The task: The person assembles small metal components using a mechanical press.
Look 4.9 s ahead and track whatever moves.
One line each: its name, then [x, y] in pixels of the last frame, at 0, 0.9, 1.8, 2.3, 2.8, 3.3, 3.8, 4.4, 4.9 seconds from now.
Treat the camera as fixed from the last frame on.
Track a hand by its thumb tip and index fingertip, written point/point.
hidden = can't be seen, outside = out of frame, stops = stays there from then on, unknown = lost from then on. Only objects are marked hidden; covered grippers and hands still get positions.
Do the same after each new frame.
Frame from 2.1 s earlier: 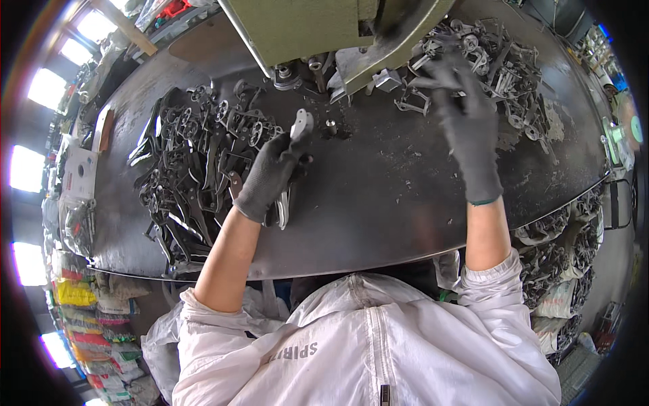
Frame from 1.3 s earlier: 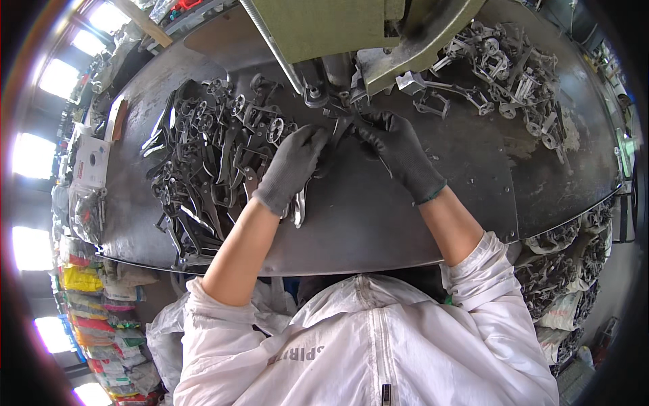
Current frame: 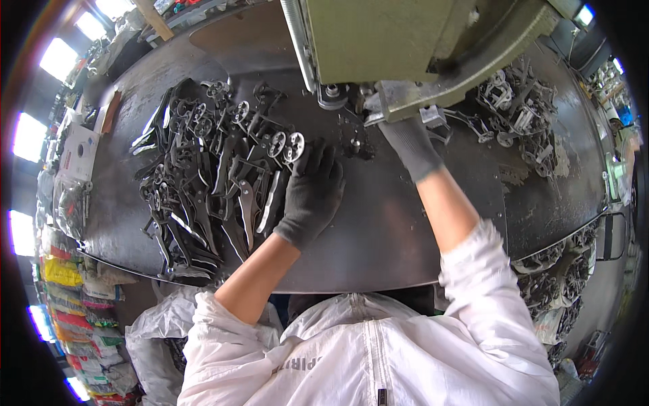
metal frame with round plate: [294, 148] [258, 121] [258, 121] [258, 121] [258, 121] [258, 121] [258, 121] hidden hidden
metal lever handle: hidden [376, 158] [346, 150] [360, 142] [356, 161] [348, 172] [354, 153] [332, 224] [332, 224]
metal frame with round plate: hidden [433, 119] [403, 130] [372, 128] [368, 138] [360, 134] [370, 142] [265, 124] [265, 124]
metal lever handle: hidden [312, 220] [312, 220] [312, 220] [312, 220] [300, 193] [361, 170] [333, 151] [345, 135]
metal frame with round plate: hidden hidden hidden hidden hidden [439, 134] [439, 134] [439, 140] [372, 127]
left hand: [334, 175]/[335, 158] [360, 175]/[346, 156] [326, 174]/[326, 164] [344, 143]/[351, 155] [308, 166]/[301, 152] [296, 210]/[294, 194] [346, 183]/[347, 172] [327, 155]/[334, 164] [343, 135]/[343, 141]
right hand: [382, 109]/[380, 97] [420, 99]/[432, 84] [402, 130]/[395, 125] [371, 136]/[367, 130] [366, 143]/[365, 144] [369, 150]/[364, 146] [366, 158]/[361, 153] [465, 119]/[459, 126] [384, 137]/[379, 132]

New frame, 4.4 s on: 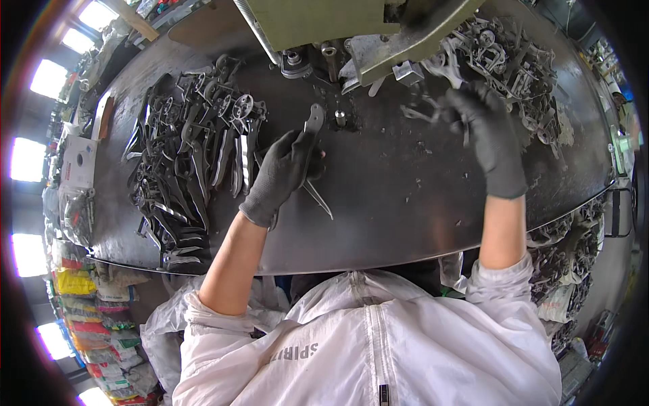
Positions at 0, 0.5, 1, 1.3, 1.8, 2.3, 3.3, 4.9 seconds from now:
metal lever handle: [312, 126] [323, 108] [329, 114] [327, 137] [331, 144] [323, 140] hidden hidden
metal frame with round plate: [428, 108] [356, 99] [350, 103] [351, 109] [345, 103] [360, 110] hidden hidden
metal lever handle: hidden [320, 194] [320, 194] [320, 194] [311, 206] [292, 152] hidden hidden
bunch of assembled metal tools: hidden hidden hidden hidden hidden [232, 141] [262, 113] [172, 382]
left hand: [310, 131]/[319, 141] [324, 110]/[327, 117] [328, 123]/[336, 131] [285, 143]/[294, 129] [291, 196]/[307, 184] [274, 181]/[272, 155] [243, 105]/[238, 101] [178, 394]/[168, 390]
right hand: [453, 83]/[448, 92] [367, 108]/[362, 104] [355, 117]/[350, 110] [354, 123]/[352, 115] [361, 129]/[357, 118] [355, 134]/[349, 124] [294, 136]/[293, 123] [165, 366]/[150, 347]

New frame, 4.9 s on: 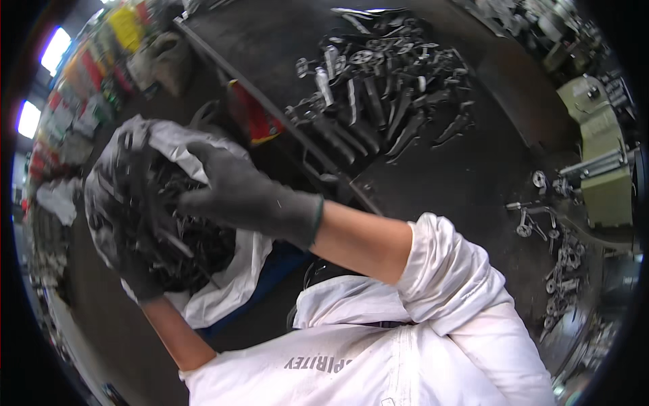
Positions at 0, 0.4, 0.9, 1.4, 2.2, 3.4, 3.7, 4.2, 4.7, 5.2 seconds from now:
bunch of assembled metal tools: [147, 208] [180, 201] hidden hidden hidden hidden hidden hidden hidden hidden
large bunch of assembled metal tools: [383, 91] [383, 91] [398, 91] [426, 88] [502, 67] [221, 161] [221, 161] [221, 161] hidden hidden
left hand: [122, 220]/[115, 203] [306, 75]/[290, 63] [360, 52]/[353, 45] [419, 63]/[416, 56] [496, 54]/[494, 46] [248, 149]/[234, 130] [362, 128]/[354, 97] [378, 135]/[372, 70] [428, 54]/[410, 29] [418, 56]/[405, 30]
right hand: [197, 195]/[196, 153] [455, 124]/[486, 122] [443, 97]/[447, 93] [436, 90]/[433, 83] [516, 74]/[510, 66] [470, 107]/[466, 82] [492, 165]/[496, 150] [462, 188]/[460, 165] [494, 110]/[494, 106] [470, 87]/[475, 79]

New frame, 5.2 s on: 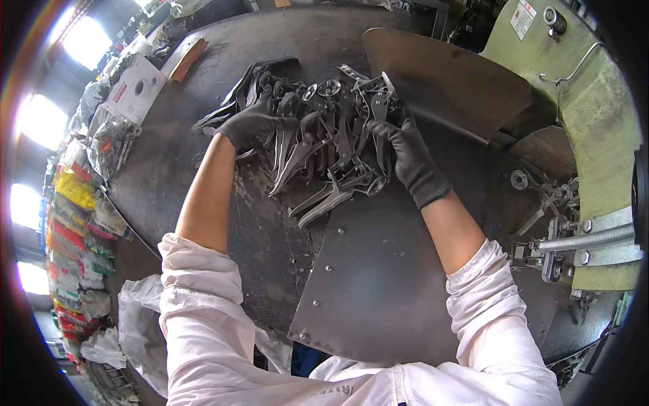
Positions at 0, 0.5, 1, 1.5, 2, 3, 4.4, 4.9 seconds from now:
bunch of assembled metal tools: [330, 132] [340, 126] [358, 135] [156, 375] [178, 372] [178, 372] hidden hidden
assembled metal plier tool: hidden hidden hidden [343, 233] [343, 233] [307, 157] hidden hidden
assembled metal plier tool: hidden hidden hidden [337, 128] [355, 100] [402, 201] hidden hidden
bunch of metal lever handles: [241, 96] [241, 96] [241, 96] [241, 96] [241, 96] [241, 96] [239, 125] [244, 141]
left hand: [295, 124]/[274, 90] [321, 132]/[326, 122] [335, 156]/[313, 120] [172, 384]/[170, 371] [179, 265]/[165, 246] [331, 167]/[323, 141] [230, 171]/[196, 137] [231, 167]/[212, 128]
right hand: [375, 123]/[379, 103] [359, 123]/[354, 122] [393, 142]/[382, 131] [164, 373]/[156, 357] [353, 129]/[355, 103] [410, 189]/[398, 186] [349, 79]/[349, 61] [230, 110]/[225, 97]

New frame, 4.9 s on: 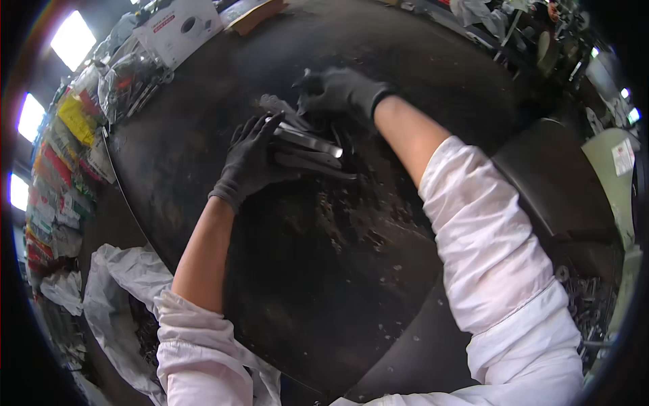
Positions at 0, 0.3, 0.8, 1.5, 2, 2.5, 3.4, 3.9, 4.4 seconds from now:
bunch of metal lever handles: [304, 140] [369, 210] [484, 254] [484, 241] stops
metal lever handle: hidden [332, 115] [320, 120] [344, 152] [514, 321] [540, 352] [520, 358] [526, 373] hidden
metal frame with round plate: hidden hidden hidden hidden [546, 337] [518, 302] [492, 285] [500, 285] [502, 292]
metal lever handle: hidden hidden hidden hidden hidden hidden hidden [488, 246] [514, 342]
left hand: [288, 173]/[279, 112] [355, 235]/[371, 178] [377, 132]/[380, 109] [340, 150]/[342, 148] [503, 309]/[499, 299] [528, 335]/[515, 331] [502, 287]/[508, 269] [504, 263]/[511, 246] [515, 361]/[523, 348]
right hand: [309, 97]/[303, 77] [377, 187]/[365, 151] [505, 318]/[519, 296] [560, 377]/[570, 372] [541, 368]/[554, 352] [546, 342]/[544, 335] [520, 333]/[518, 327] [527, 344]/[526, 334] [521, 343]/[517, 334]

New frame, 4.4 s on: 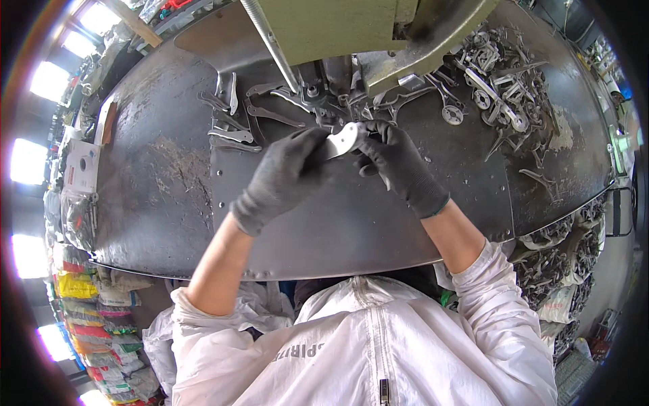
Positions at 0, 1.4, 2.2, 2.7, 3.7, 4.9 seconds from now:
metal frame with round plate: [360, 120] [268, 188] [268, 188] [268, 188] hidden hidden
metal lever handle: [340, 142] [314, 152] hidden hidden [298, 179] hidden
metal frame with round plate: [393, 104] [331, 118] [356, 117] hidden hidden hidden
metal lever handle: [274, 116] [258, 125] [327, 140] [338, 145] [331, 145] hidden
metal frame with round plate: hidden hidden hidden [447, 89] [354, 120] hidden
metal lever handle: [292, 98] [292, 98] [292, 98] [292, 98] [297, 104] [363, 145]
left hand: [329, 155]/[325, 138] [269, 123]/[273, 113] [307, 157]/[322, 147] [308, 151]/[319, 158] [299, 114]/[301, 103] [350, 161]/[348, 156]
right hand: [360, 136]/[357, 133] [352, 127]/[352, 120] [358, 139]/[354, 131] [402, 78]/[410, 57] [361, 135]/[357, 125] [373, 115]/[372, 100]

